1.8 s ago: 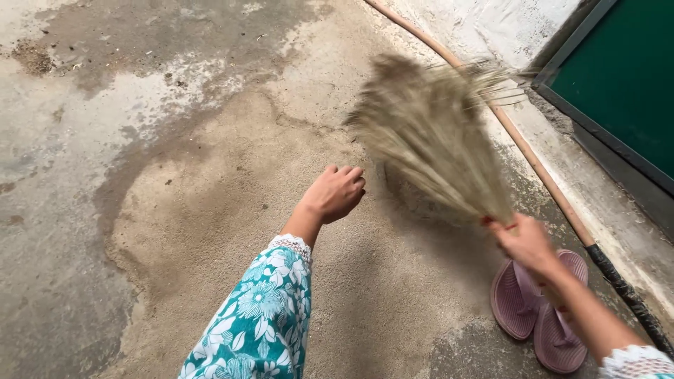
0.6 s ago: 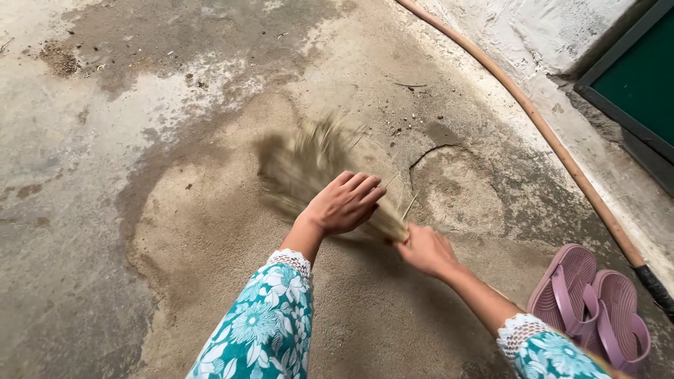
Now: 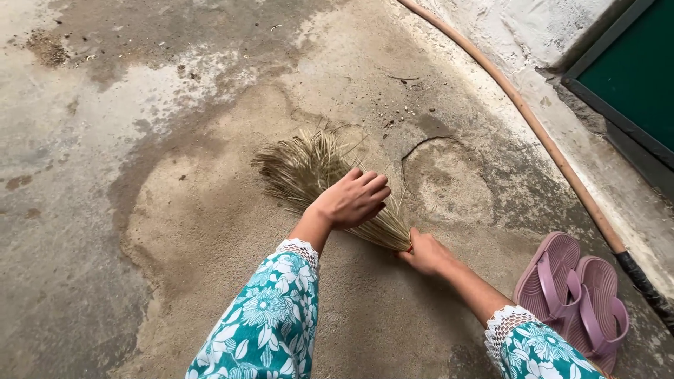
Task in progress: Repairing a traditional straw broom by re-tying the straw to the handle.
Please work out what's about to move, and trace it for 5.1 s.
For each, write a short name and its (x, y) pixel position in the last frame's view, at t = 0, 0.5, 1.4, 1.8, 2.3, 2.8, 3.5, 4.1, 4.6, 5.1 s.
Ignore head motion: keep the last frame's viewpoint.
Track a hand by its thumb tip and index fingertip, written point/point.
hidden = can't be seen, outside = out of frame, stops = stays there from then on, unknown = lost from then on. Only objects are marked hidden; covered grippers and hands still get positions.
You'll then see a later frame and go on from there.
straw broom with red string binding: (402, 242) (406, 240) (407, 233) (409, 235) (415, 234) (415, 234) (415, 234) (414, 232) (415, 228) (415, 227)
left hand: (385, 208)/(382, 192) (378, 215)/(375, 202) (385, 225)/(388, 219) (395, 228)/(394, 225) (399, 228)/(399, 228) (402, 230)/(400, 226) (404, 228)/(402, 227) (399, 231)/(399, 233) (402, 232)/(402, 233) (404, 234)/(403, 236)
right hand: (401, 254)/(413, 239) (410, 250)/(416, 241) (421, 228)/(419, 226) (422, 223)/(416, 225) (432, 231)/(424, 223) (427, 231)/(428, 226) (431, 236)/(436, 232) (422, 244)/(423, 241) (419, 241)/(421, 239) (424, 236)/(432, 239)

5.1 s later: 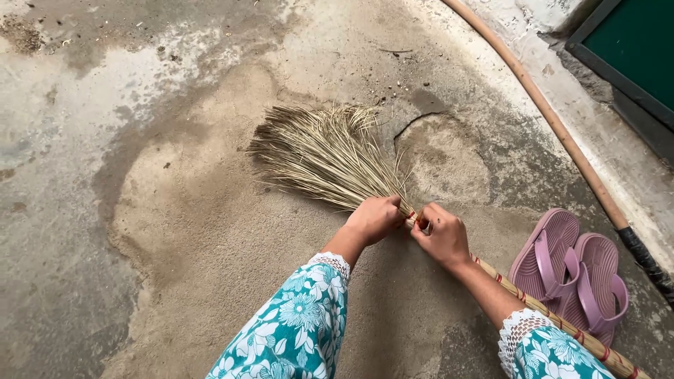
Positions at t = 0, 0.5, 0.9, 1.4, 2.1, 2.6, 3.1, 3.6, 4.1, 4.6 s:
straw broom with red string binding: (408, 214) (405, 213) (405, 212) (404, 212) (405, 214) (398, 216) (376, 216) (285, 240) (253, 197) (192, 281)
left hand: (397, 222)/(395, 224) (394, 224)/(398, 224) (394, 224)/(401, 223) (394, 224)/(395, 224) (397, 217)/(402, 217) (385, 213)/(388, 198) (321, 159)/(316, 141) (317, 145)/(311, 134) (255, 164)/(249, 144) (193, 173)/(185, 164)
right hand: (417, 224)/(425, 226) (414, 224)/(420, 228) (415, 222)/(422, 224) (414, 219)/(421, 215) (428, 201)/(432, 192) (403, 227)/(415, 203) (385, 221)/(399, 220) (311, 246)/(321, 242) (285, 200)/(305, 197) (230, 272)/(243, 255)

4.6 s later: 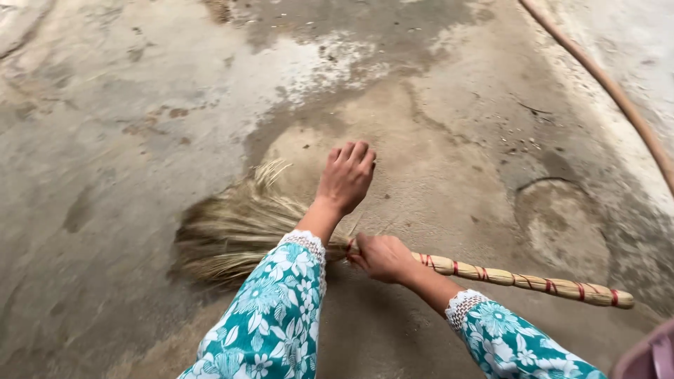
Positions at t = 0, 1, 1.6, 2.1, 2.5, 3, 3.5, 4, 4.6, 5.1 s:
straw broom with red string binding: (342, 247) (414, 206) (446, 241) (459, 245) (463, 248) (458, 241) (463, 239) (605, 232) (596, 243) (566, 211)
left hand: (371, 166)/(369, 157) (389, 171)/(390, 151) (401, 178)/(400, 160) (409, 188)/(409, 174) (413, 197)/(415, 181) (422, 200)/(421, 185) (425, 204)/(427, 189) (454, 202)/(457, 185) (483, 198)/(480, 182) (482, 193)/(480, 180)
right hand: (351, 255)/(365, 246) (418, 216)/(421, 227) (445, 252)/(455, 254) (457, 260)/(471, 249) (489, 193)/(540, 165) (443, 248)/(464, 214) (453, 250)/(467, 212) (580, 237)/(611, 227) (582, 239)/(621, 266) (545, 203)/(568, 217)

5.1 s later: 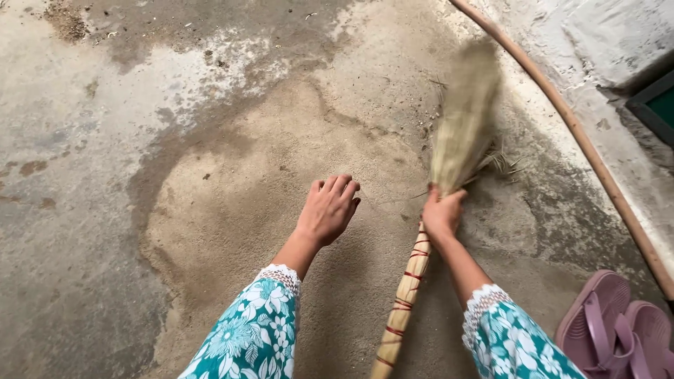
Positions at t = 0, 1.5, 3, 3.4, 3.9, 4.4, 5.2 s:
straw broom with red string binding: (444, 192) (449, 223) (416, 216) (453, 202) (445, 208) (434, 191) (452, 190)
left hand: (359, 200)/(355, 186) (360, 198)/(352, 187) (350, 201)/(343, 187) (343, 196)/(336, 182) (355, 197)/(348, 184) (353, 192)/(346, 178) (351, 199)/(346, 177)
right hand: (431, 184)/(455, 190) (435, 219)/(479, 232) (399, 222)/(439, 221) (438, 202)/(476, 209) (430, 214)/(464, 201) (419, 198)/(460, 172) (437, 200)/(460, 187)

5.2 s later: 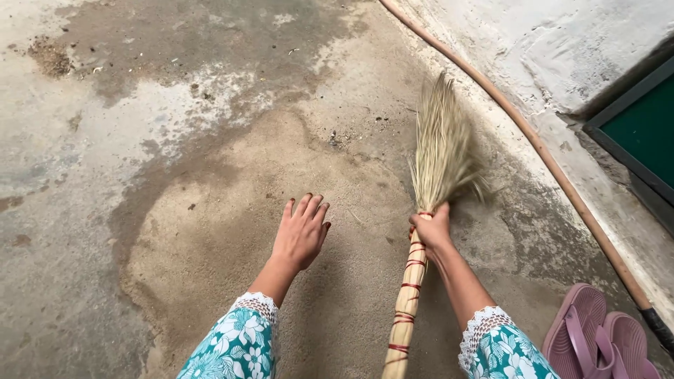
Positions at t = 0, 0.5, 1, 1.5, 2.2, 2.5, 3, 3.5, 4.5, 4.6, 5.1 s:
straw broom with red string binding: (425, 211) (439, 192) (367, 244) (393, 235) (367, 239) (368, 221) (284, 280) (353, 217) (347, 201) (327, 204) (219, 294)
left hand: (329, 223)/(323, 201) (329, 220)/(324, 194) (314, 226)/(315, 199) (306, 231)/(303, 203) (302, 230)/(298, 202) (284, 240)/(279, 211) (283, 239)/(277, 206) (256, 250)/(251, 216) (226, 251)/(214, 216) (224, 248)/(212, 212) (232, 245)/(218, 209)
right hand: (413, 220)/(434, 206) (427, 193)/(459, 172) (358, 256)/(368, 242) (393, 250)/(394, 238) (364, 254)/(366, 233) (365, 234)/(378, 223) (293, 292)/(291, 268) (349, 229)/(360, 215) (344, 212)/(356, 199) (324, 214)/(335, 200) (235, 297)/(230, 293)

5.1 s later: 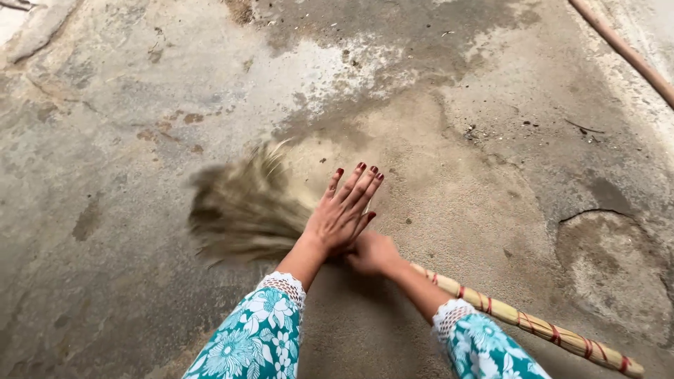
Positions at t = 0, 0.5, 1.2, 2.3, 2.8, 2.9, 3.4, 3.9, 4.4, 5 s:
straw broom with red string binding: (339, 248) (460, 199) (403, 224) (336, 254) (379, 219) (365, 221) (254, 231) (157, 295) (294, 204) (242, 231)
left hand: (375, 213)/(377, 176) (361, 221)/(367, 186) (336, 242)/(344, 203) (297, 271)/(303, 228) (290, 215)/(286, 173) (298, 217)/(293, 173) (231, 229)/(215, 185) (146, 254)/(118, 217) (202, 249)/(185, 209) (217, 221)/(198, 180)
right hand: (351, 258)/(347, 252) (449, 207)/(466, 204) (401, 236)/(409, 219) (340, 270)/(346, 257) (365, 224)/(389, 220) (346, 228)/(365, 224) (239, 237)/(258, 226) (161, 302)/(165, 277) (289, 210)/(304, 198) (248, 244)/(255, 232)

